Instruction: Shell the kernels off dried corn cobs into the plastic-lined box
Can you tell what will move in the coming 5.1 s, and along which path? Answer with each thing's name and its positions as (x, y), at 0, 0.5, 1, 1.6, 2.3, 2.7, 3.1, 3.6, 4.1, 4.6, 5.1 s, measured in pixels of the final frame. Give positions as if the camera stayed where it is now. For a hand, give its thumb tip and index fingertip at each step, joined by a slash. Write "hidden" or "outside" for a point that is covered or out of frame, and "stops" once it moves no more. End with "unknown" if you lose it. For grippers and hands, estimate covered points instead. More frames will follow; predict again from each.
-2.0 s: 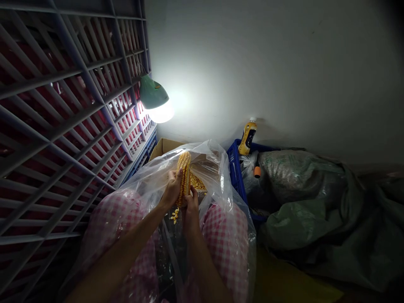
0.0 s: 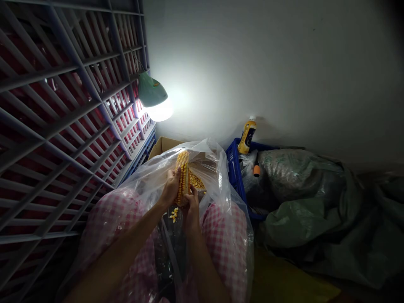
left hand: (181, 168)/(180, 173) (184, 170)/(181, 175) (184, 170)/(182, 175) (185, 171)/(183, 175) (184, 171)/(182, 175) (186, 172)/(184, 175) (185, 171)/(183, 176) (183, 170)/(183, 176) (187, 174)/(185, 177) stops

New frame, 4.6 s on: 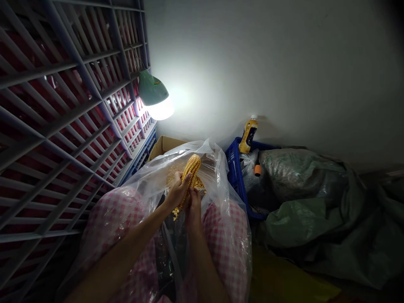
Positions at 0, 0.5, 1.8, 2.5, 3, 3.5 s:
left hand: (189, 173)/(186, 177) (189, 173)/(187, 177) (190, 175)/(188, 179) (188, 173)/(187, 177) (194, 177)/(191, 180) (195, 179)/(191, 181)

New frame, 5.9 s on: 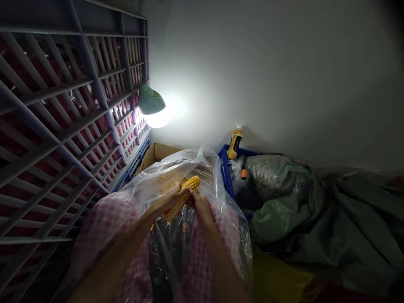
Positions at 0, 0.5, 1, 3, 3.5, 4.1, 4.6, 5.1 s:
dried yellow corn cob: (182, 198) (180, 198) (181, 197) (181, 200) (181, 199) (180, 200) (180, 202) (186, 211)
right hand: (190, 191)/(187, 193) (193, 192)/(189, 193) (191, 189)/(187, 193) (197, 188)/(193, 190) (197, 190)/(192, 191) (199, 187)/(193, 188) (202, 190)/(195, 188) (209, 187)/(199, 190)

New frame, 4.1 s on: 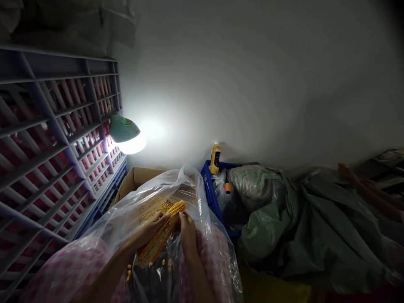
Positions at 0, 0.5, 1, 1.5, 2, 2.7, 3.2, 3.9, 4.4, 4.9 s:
dried yellow corn cob: (161, 233) (161, 236) (169, 245) (169, 238) (169, 237) (165, 231) (168, 233) (171, 247) (171, 246) (170, 240)
left hand: (172, 213)/(168, 222) (172, 215)/(172, 220) (181, 222)/(184, 227) (178, 217)/(181, 219) unknown
right hand: (181, 213)/(175, 215) (185, 215)/(177, 214) (192, 211)/(183, 215) (197, 209)/(181, 213) (196, 210)/(180, 213) (170, 219)/(173, 213) (187, 212)/(176, 213) (187, 216)/(178, 217) (191, 216)/(180, 214) (180, 215)/(176, 216)

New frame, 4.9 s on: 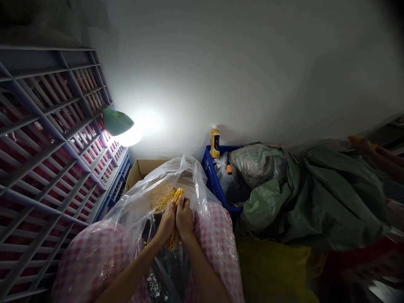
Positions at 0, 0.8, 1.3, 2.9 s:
dried yellow corn cob: (175, 219) (174, 218) (170, 212) (165, 219)
left hand: (174, 201)/(179, 201) (170, 199)/(176, 200) (169, 197)/(173, 201) (167, 193)/(166, 194)
right hand: (181, 197)/(179, 199) (184, 199)/(176, 202) (173, 202)/(173, 204) (176, 205)/(165, 209)

